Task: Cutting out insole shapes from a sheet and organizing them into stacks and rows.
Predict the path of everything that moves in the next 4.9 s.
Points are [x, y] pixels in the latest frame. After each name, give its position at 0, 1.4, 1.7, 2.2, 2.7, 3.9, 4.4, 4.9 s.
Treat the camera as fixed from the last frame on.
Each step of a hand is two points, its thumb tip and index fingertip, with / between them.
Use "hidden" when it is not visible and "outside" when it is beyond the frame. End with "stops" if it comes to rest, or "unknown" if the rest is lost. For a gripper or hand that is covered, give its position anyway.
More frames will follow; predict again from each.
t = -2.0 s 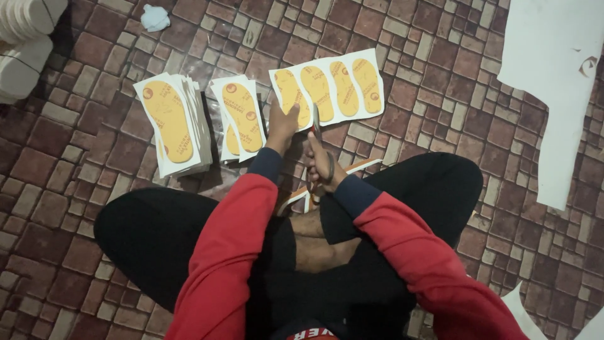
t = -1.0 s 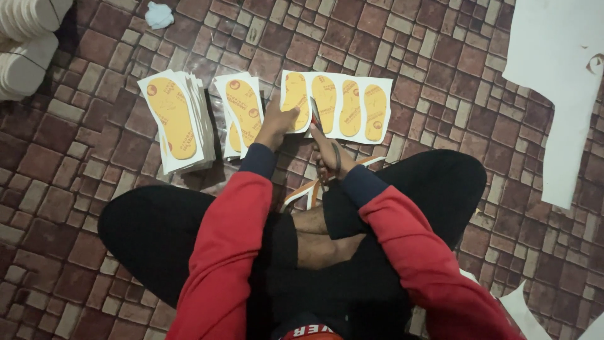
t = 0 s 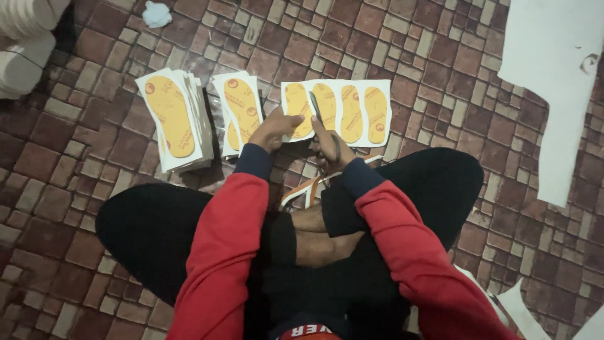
red-bladed scissors: [320, 125] [337, 127] [306, 154] [312, 138] [313, 137] [319, 130] [323, 124] [331, 119]
yellow insole on white backing: [298, 110] [280, 98] stops
yellow insole on white backing: [326, 107] [305, 92] [296, 84] [298, 91] [298, 96] [303, 104] stops
yellow insole on white backing: [351, 113] [331, 97] [326, 88] [327, 93] [328, 99] [332, 110] [333, 110] [339, 116]
yellow insole on white backing: [376, 114] [357, 99] [351, 88] [352, 96] [353, 102] [355, 116] [355, 120] [362, 130]
left hand: [309, 120]/[289, 111] [301, 110]/[298, 108] [303, 102]/[291, 101] [303, 105]/[290, 101] [303, 112]/[291, 109] [307, 117]/[297, 120] [304, 116]/[298, 122] [301, 117]/[295, 108]
right hand: [311, 117]/[312, 143] [309, 118]/[314, 135] [297, 143]/[293, 168] [308, 128]/[306, 154] [311, 124]/[306, 150] [319, 118]/[313, 145] [321, 112]/[317, 140] [328, 109]/[326, 134]

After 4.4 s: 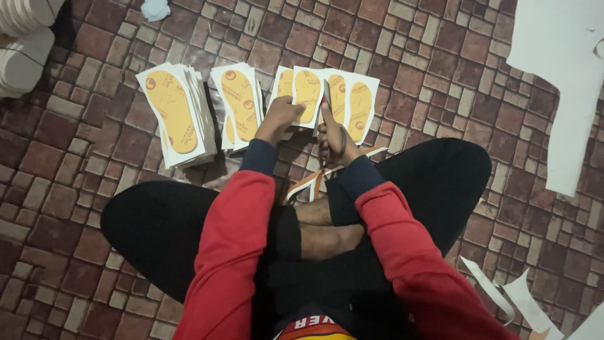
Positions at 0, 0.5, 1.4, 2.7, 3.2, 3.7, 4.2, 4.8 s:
red-bladed scissors: [327, 115] [334, 110] [332, 115] [316, 135] [316, 138] [315, 136] [317, 134] [320, 131]
yellow insole on white backing: [307, 95] [309, 97] [281, 80] stops
yellow insole on white backing: [337, 100] [343, 107] [324, 100] [305, 87] [304, 89] [303, 90] [304, 93] [304, 99]
yellow insole on white backing: [360, 110] [367, 120] [353, 107] [330, 84] [329, 89] [329, 94] [331, 101] [331, 107]
left hand: [308, 107]/[301, 113] [304, 108]/[298, 99] [335, 115]/[319, 101] [305, 96]/[292, 87] [302, 97]/[290, 87] [300, 99]/[289, 86] [298, 101]/[290, 87] [299, 105]/[289, 95]
right hand: [324, 103]/[321, 132] [331, 99]/[329, 125] [323, 135]/[329, 128] [318, 123]/[303, 147] [317, 129]/[311, 154] [314, 129]/[311, 154] [312, 125]/[312, 151] [314, 121]/[310, 147]

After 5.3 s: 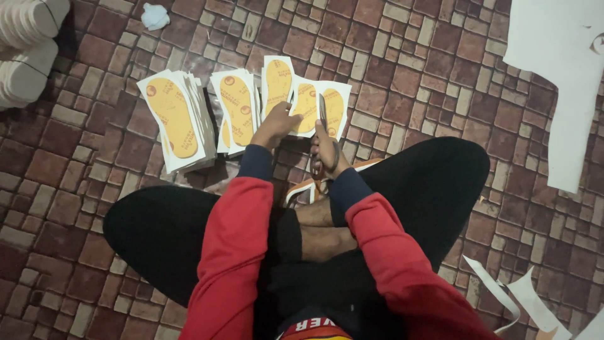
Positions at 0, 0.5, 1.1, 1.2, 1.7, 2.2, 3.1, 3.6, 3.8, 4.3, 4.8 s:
red-bladed scissors: [322, 127] [327, 123] [354, 126] [360, 130] [348, 127] [345, 121] [357, 121] [340, 125] [334, 111] hidden hidden
yellow insole on white backing: [278, 83] [278, 83] [264, 81] [264, 78] [259, 75] stops
yellow insole on white backing: [305, 107] [310, 111] [298, 92] [298, 92] [306, 99] [298, 99] [295, 84] stops
yellow insole on white backing: [334, 111] [339, 114] [333, 123] [333, 123] [333, 123] [323, 119] [328, 110] [300, 99] [302, 98] [320, 107] [321, 98]
left hand: [301, 116]/[291, 109] [301, 118]/[293, 111] [289, 107]/[284, 96] [289, 109]/[286, 98] [301, 118]/[293, 101] [315, 118]/[307, 112] [315, 104]/[314, 99] [287, 90]/[285, 83] [289, 88]/[288, 82] [315, 82]/[321, 88] [311, 108]/[309, 108]
right hand: [319, 119]/[316, 143] [324, 112]/[319, 137] [346, 117]/[340, 128] [343, 120]/[338, 130] [321, 133]/[340, 130] [324, 134]/[333, 128] [329, 113]/[336, 121] [322, 130]/[333, 121] [328, 134]/[337, 115] [319, 88]/[326, 70] [322, 67]/[324, 54]

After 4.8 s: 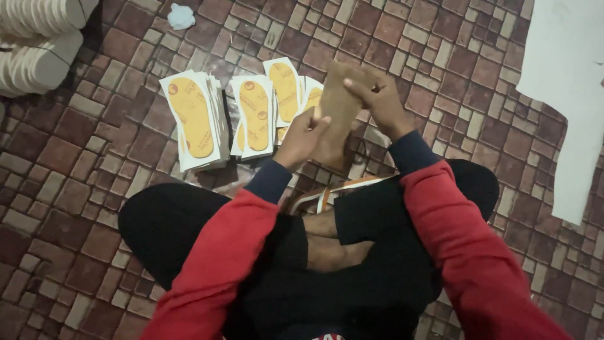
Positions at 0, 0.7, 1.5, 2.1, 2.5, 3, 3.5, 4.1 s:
yellow insole on white backing: [338, 113] [340, 103] [334, 117] [342, 123] [334, 97] [336, 94] [337, 99] [337, 99]
left hand: [327, 122]/[324, 122] [332, 109]/[329, 63] [337, 123]/[339, 112] [344, 133]/[347, 120] [332, 109]/[326, 84] [324, 98]/[316, 68] [325, 96]/[320, 79] [326, 102]/[319, 83]
right hand: [342, 83]/[345, 71] [341, 108]/[340, 105] [363, 82]/[364, 69] [341, 91]/[345, 74] [345, 100]/[342, 87] [343, 97]/[352, 86] [345, 89]/[355, 87] [347, 88]/[358, 83]

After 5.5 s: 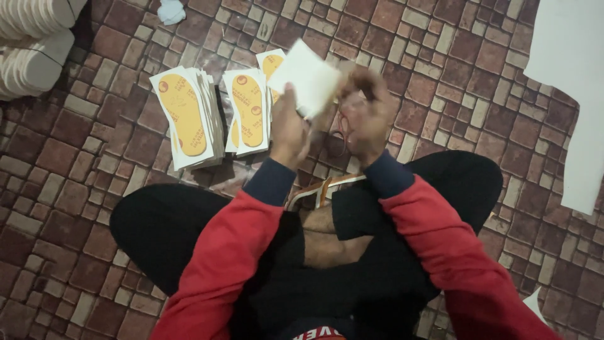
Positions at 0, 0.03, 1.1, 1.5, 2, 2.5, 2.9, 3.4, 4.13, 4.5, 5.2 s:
yellow insole on white backing: [306, 80] [304, 93] [318, 105] [314, 93] [315, 88] [312, 89] [313, 89] [314, 89] [310, 90] [293, 78] [290, 81]
left hand: [289, 80]/[302, 79] [283, 85]/[295, 83] [278, 93]/[285, 96] [286, 90]/[291, 92] [287, 82]/[301, 72] [284, 81]/[300, 72] [285, 81]/[301, 76] [285, 81]/[302, 75] [297, 80]/[298, 73] [269, 71]/[267, 59] [272, 71]/[268, 60]
right hand: [347, 101]/[354, 72] [361, 94]/[366, 72] [324, 122]/[364, 100] [308, 114]/[354, 53] [305, 112]/[324, 70] [306, 112]/[320, 76] [307, 111]/[321, 76] [307, 110]/[321, 76] [343, 83]/[345, 65] [332, 97]/[322, 93] [299, 128]/[316, 76]

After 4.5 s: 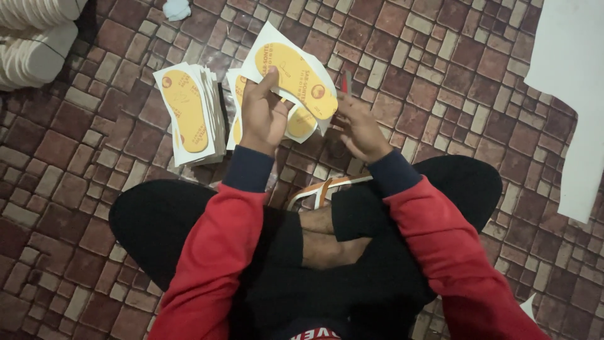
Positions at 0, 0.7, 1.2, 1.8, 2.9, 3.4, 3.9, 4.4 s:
yellow insole on white backing: [302, 122] [302, 122] [302, 122] [302, 122] [302, 122] [302, 122] [302, 122] [304, 108]
yellow insole on white backing: [295, 78] [293, 81] [298, 71] [301, 83] [303, 80] [291, 76] [301, 89] [242, 98]
left hand: [272, 71]/[270, 59] [275, 71]/[271, 60] [249, 68]/[265, 56] [258, 67]/[278, 56] [277, 65]/[286, 56] [260, 64]/[262, 76] [306, 89]/[292, 71] [254, 105]/[237, 88]
right hand: [334, 98]/[324, 95] [300, 129]/[319, 78] [340, 102]/[341, 68] [316, 117]/[323, 85] [358, 83]/[343, 67] [341, 94]/[328, 86] [311, 105]/[313, 96] [301, 121]/[317, 106]

